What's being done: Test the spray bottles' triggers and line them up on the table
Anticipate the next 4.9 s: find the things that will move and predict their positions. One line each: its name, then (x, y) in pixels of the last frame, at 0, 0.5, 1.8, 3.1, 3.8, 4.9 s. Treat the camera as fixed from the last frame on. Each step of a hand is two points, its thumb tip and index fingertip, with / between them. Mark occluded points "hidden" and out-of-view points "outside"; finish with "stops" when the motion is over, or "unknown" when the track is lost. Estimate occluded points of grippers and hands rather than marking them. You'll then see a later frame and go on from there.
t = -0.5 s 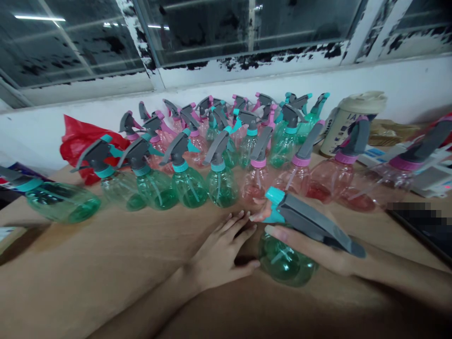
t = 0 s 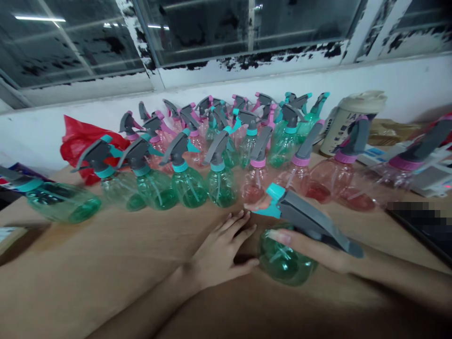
left hand: (257, 264)/(255, 227) (256, 262)/(255, 227) (254, 251)/(254, 225) (245, 245)/(254, 225) stops
right hand: (268, 235)/(255, 213) (269, 232)/(254, 207) (270, 232)/(266, 220) (270, 232)/(268, 221) (270, 231)/(269, 234) (277, 234)/(268, 219)

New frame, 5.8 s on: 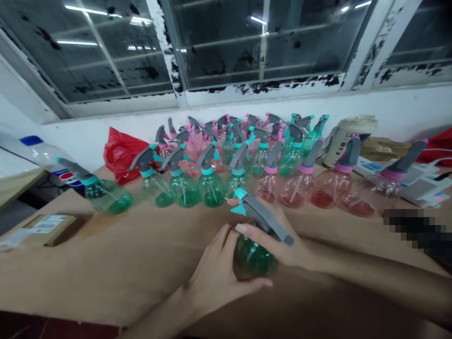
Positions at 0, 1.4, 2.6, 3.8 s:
green spray bottle with grey and teal trigger head: (257, 245) (116, 221) (128, 204) (130, 193)
green spray bottle with grey and teal trigger head: (155, 183) (152, 191) (144, 230) (245, 252)
left hand: (270, 284)/(249, 229) (114, 231)/(106, 214) (130, 213)/(118, 200) (251, 288)/(241, 232)
right hand: (239, 231)/(231, 207) (137, 194)/(155, 172) (130, 236)/(143, 215) (255, 271)/(236, 235)

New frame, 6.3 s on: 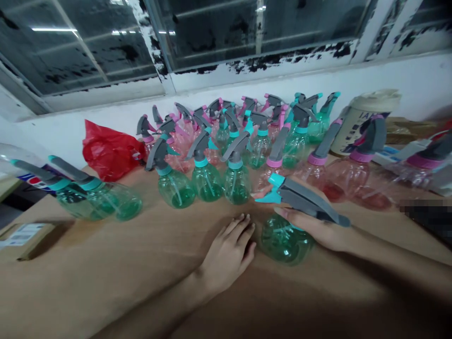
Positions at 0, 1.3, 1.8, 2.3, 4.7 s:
left hand: (252, 244)/(256, 227) (248, 237)/(248, 217) stops
right hand: (274, 209)/(262, 198) (274, 212)/(263, 199) (276, 213)/(260, 196) (280, 213)/(270, 208) unknown

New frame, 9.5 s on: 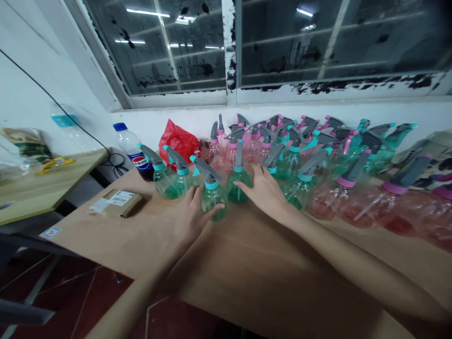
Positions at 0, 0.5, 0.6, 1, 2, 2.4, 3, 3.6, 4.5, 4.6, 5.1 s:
green spray bottle with grey and teal trigger head: (213, 195) (213, 189) (212, 187) (211, 185) (211, 180) stops
green spray bottle with grey and teal trigger head: (239, 179) (239, 179) (238, 179) (239, 182) (281, 225) (335, 252) (389, 261) (389, 242) stops
left hand: (221, 203)/(209, 186) (218, 194)/(207, 181) (217, 192)/(207, 179) (217, 190)/(206, 179) (263, 242)/(255, 217) (346, 292)/(315, 239) (398, 312)/(349, 240) (346, 286)/(329, 229) (326, 245)/(320, 227) (325, 241)/(320, 227) (322, 239)/(319, 231)
right hand: (239, 181)/(249, 166) (232, 178)/(242, 171) (231, 178)/(241, 172) (231, 181)/(236, 175) (286, 237)/(280, 218) (374, 279)/(335, 237) (395, 243)/(376, 222) (373, 219)/(355, 206) (373, 221)/(357, 201) (372, 221)/(355, 200) (372, 222)/(360, 204)

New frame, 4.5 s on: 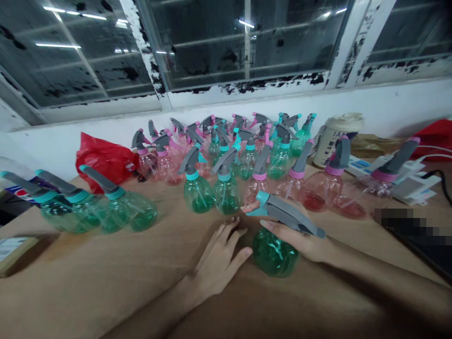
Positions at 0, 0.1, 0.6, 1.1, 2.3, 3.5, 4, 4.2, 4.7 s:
right hand: (263, 223)/(246, 206) (263, 223)/(245, 205) (263, 224)/(248, 209) (264, 227)/(250, 211) (263, 227)/(247, 206) (263, 224)/(251, 208) (263, 226)/(252, 203) (263, 225)/(250, 209) (268, 218)/(268, 227)

